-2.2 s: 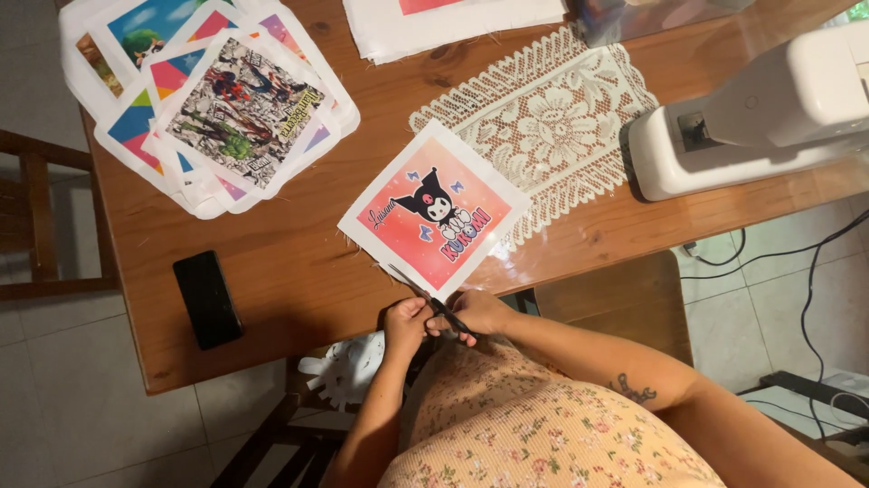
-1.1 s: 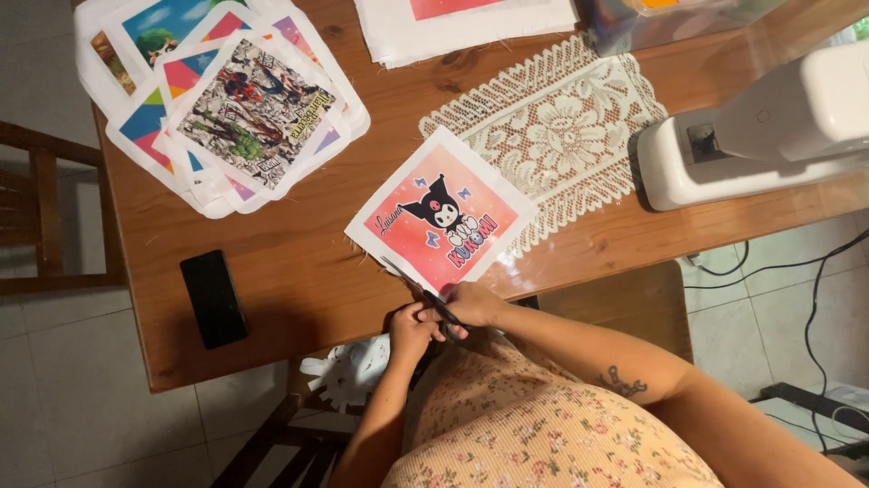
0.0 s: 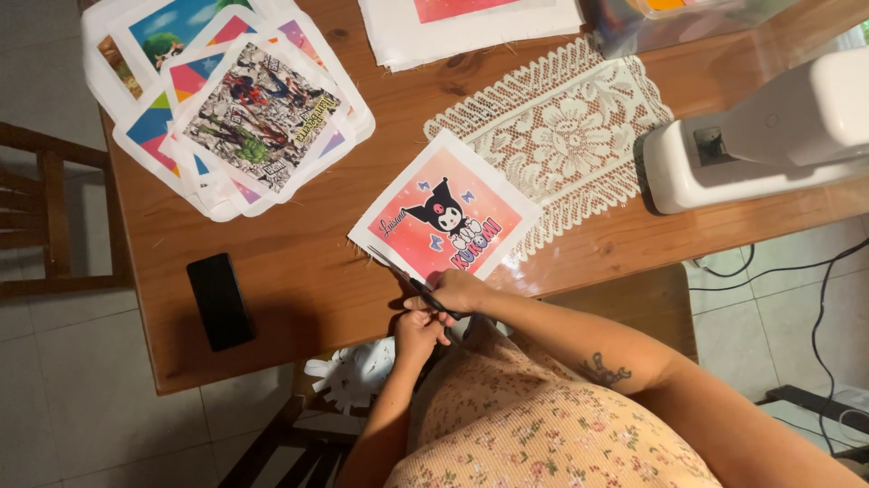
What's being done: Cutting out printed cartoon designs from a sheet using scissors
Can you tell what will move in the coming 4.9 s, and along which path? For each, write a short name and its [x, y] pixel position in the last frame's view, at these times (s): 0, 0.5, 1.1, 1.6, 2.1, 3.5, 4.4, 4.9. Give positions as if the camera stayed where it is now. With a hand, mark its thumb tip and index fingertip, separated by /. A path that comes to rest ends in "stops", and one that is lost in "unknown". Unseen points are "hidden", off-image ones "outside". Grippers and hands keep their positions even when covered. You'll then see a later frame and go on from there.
black-handled scissors: [415, 286] [409, 282] [402, 279] [395, 272] [387, 267] [495, 199] [483, 217] [464, 227]
left hand: [442, 317]/[447, 321] [445, 314]/[444, 321] [444, 317]/[444, 323] [443, 318]/[446, 318] [445, 318]/[449, 318] [378, 385]/[382, 383] [469, 325]/[455, 294] [423, 311]/[404, 287]
right hand: [423, 308]/[430, 314] [415, 305]/[425, 309] [403, 298]/[415, 303] [399, 289]/[408, 297] [396, 285]/[401, 295] [482, 216]/[492, 222] [500, 239]/[502, 211] [489, 253]/[490, 225]

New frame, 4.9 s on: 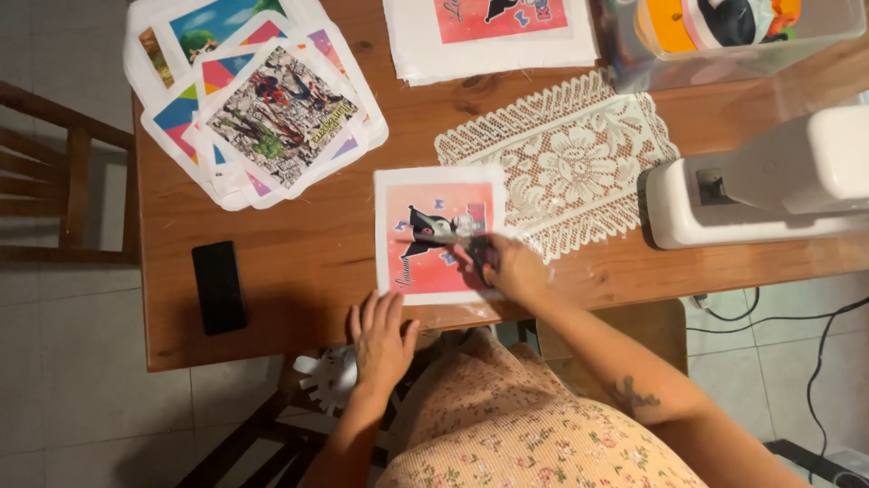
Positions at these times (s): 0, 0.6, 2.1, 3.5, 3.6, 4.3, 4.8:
black-handled scissors: [464, 243] [482, 225] [466, 338] stops
pink Kuromi printed fabric square: [440, 235] [433, 220] [441, 211] stops
left hand: [415, 320]/[399, 295] [428, 311]/[415, 286] [412, 302]/[414, 297] [431, 303]/[427, 303] stops
right hand: [486, 271]/[490, 244] [483, 246]/[492, 229] [462, 365]/[476, 373] [458, 367]/[481, 375] [458, 369]/[484, 377] [459, 366]/[481, 374] [458, 363]/[480, 370]

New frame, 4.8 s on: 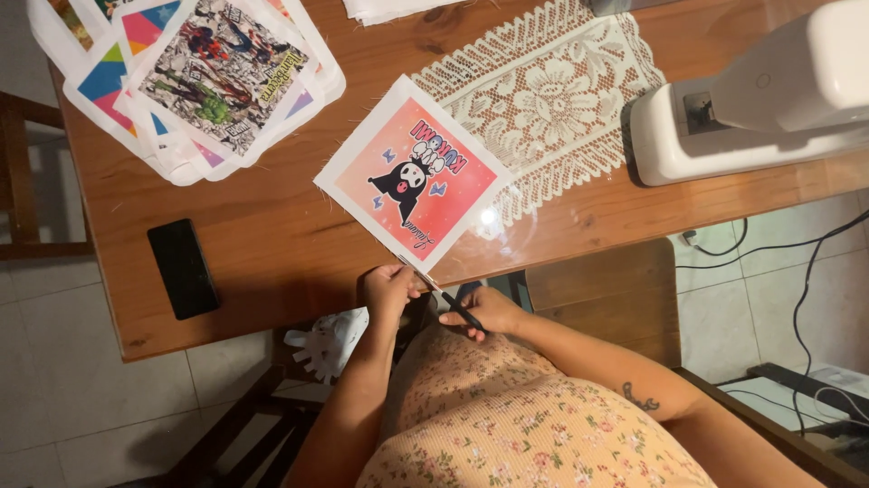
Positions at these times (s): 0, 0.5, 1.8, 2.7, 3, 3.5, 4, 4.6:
left hand: [410, 271]/[405, 269] [409, 274]/[407, 272] [414, 274]/[409, 271] [418, 281]/[416, 281] [417, 282]/[415, 281] [417, 288]/[417, 285] stops

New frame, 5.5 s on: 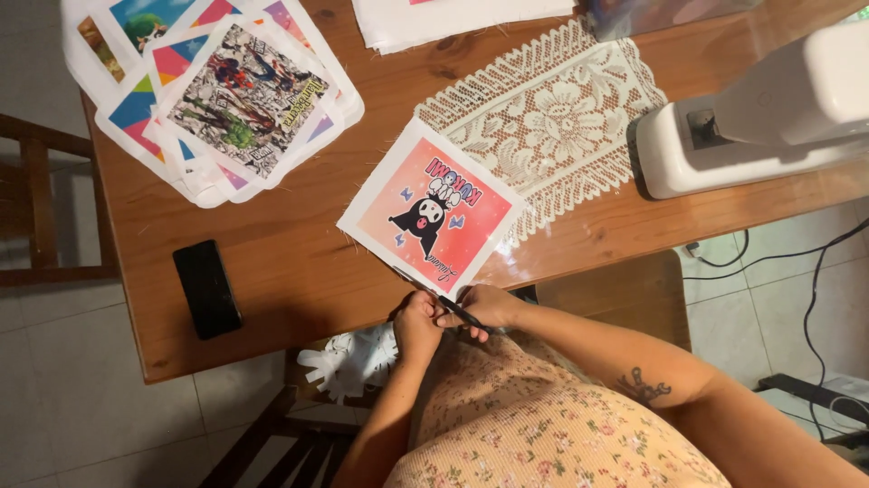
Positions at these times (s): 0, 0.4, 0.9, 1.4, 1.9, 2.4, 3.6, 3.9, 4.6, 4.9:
black-handled scissors: [444, 301] [438, 297] [433, 293] [426, 288] [418, 284] [412, 281] [396, 272] [393, 270] [381, 265] [377, 264]
right hand: [443, 328]/[463, 329] [441, 326]/[456, 327] [438, 320]/[451, 323] [440, 313]/[443, 318] [425, 309]/[436, 315] [422, 308]/[430, 315] [409, 288]/[414, 298] [410, 289]/[413, 297] [387, 283]/[394, 291] [390, 281]/[395, 288]

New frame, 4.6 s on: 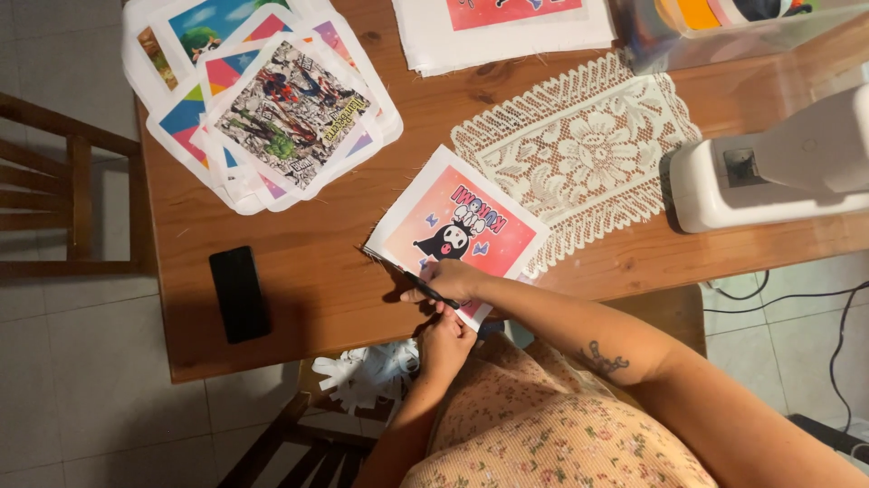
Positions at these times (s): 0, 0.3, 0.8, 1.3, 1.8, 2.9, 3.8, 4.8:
black-handled scissors: [413, 281] [410, 279] [404, 274] [396, 271] [425, 214] [500, 198] [588, 257] [506, 343]
pink Kuromi printed fabric square: [458, 233] [455, 233] [454, 235] [455, 237] [456, 238] [439, 218] [445, 214] [457, 214]
left hand: [461, 327]/[456, 328] [461, 325]/[455, 323] [463, 329]/[458, 328] [464, 330]/[460, 329] [440, 369]/[442, 374] [429, 307]/[413, 278] [447, 316]/[436, 292] [448, 320]/[433, 298]
right hand: [418, 298]/[424, 306] [422, 297]/[425, 304] [416, 294]/[420, 301] [410, 292]/[414, 299] [442, 234]/[442, 231] [509, 227]/[512, 199] [558, 262]/[570, 262] [508, 365]/[519, 372]

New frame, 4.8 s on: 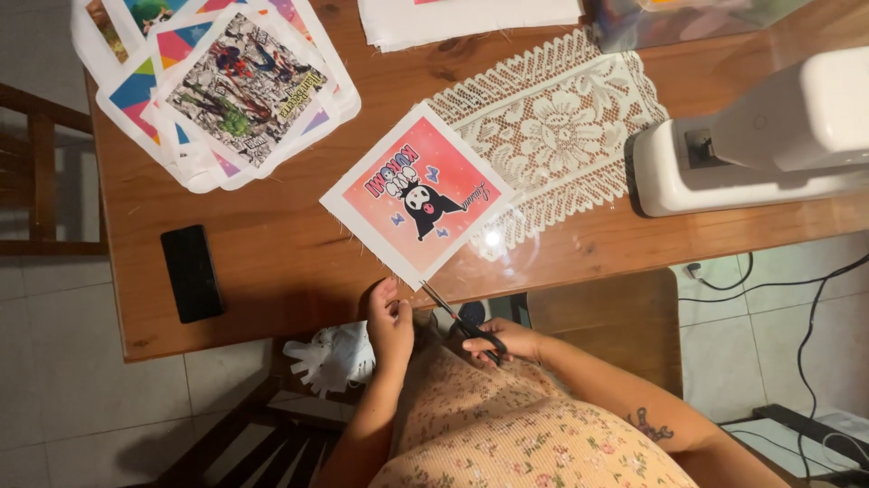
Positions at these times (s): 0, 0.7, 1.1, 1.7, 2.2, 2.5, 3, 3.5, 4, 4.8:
black-handled scissors: [463, 325] [450, 315] [449, 315] [448, 314] [445, 311] [438, 306] [433, 301] [428, 297] [420, 293] [415, 287]
left hand: [405, 302]/[392, 280] [414, 287]/[411, 289] [413, 289]/[411, 289] [414, 288]/[412, 288] [417, 291]/[415, 291] [417, 292]/[417, 294] [420, 296]/[420, 296] [421, 299]/[424, 298] stops
right hand: [463, 347]/[476, 354] [442, 343]/[463, 349] [440, 343]/[463, 349] [439, 341]/[465, 347] [434, 340]/[460, 343] [427, 333]/[455, 338] [421, 327]/[448, 333] [423, 325]/[444, 328] [423, 321]/[438, 325] [418, 314]/[434, 316]

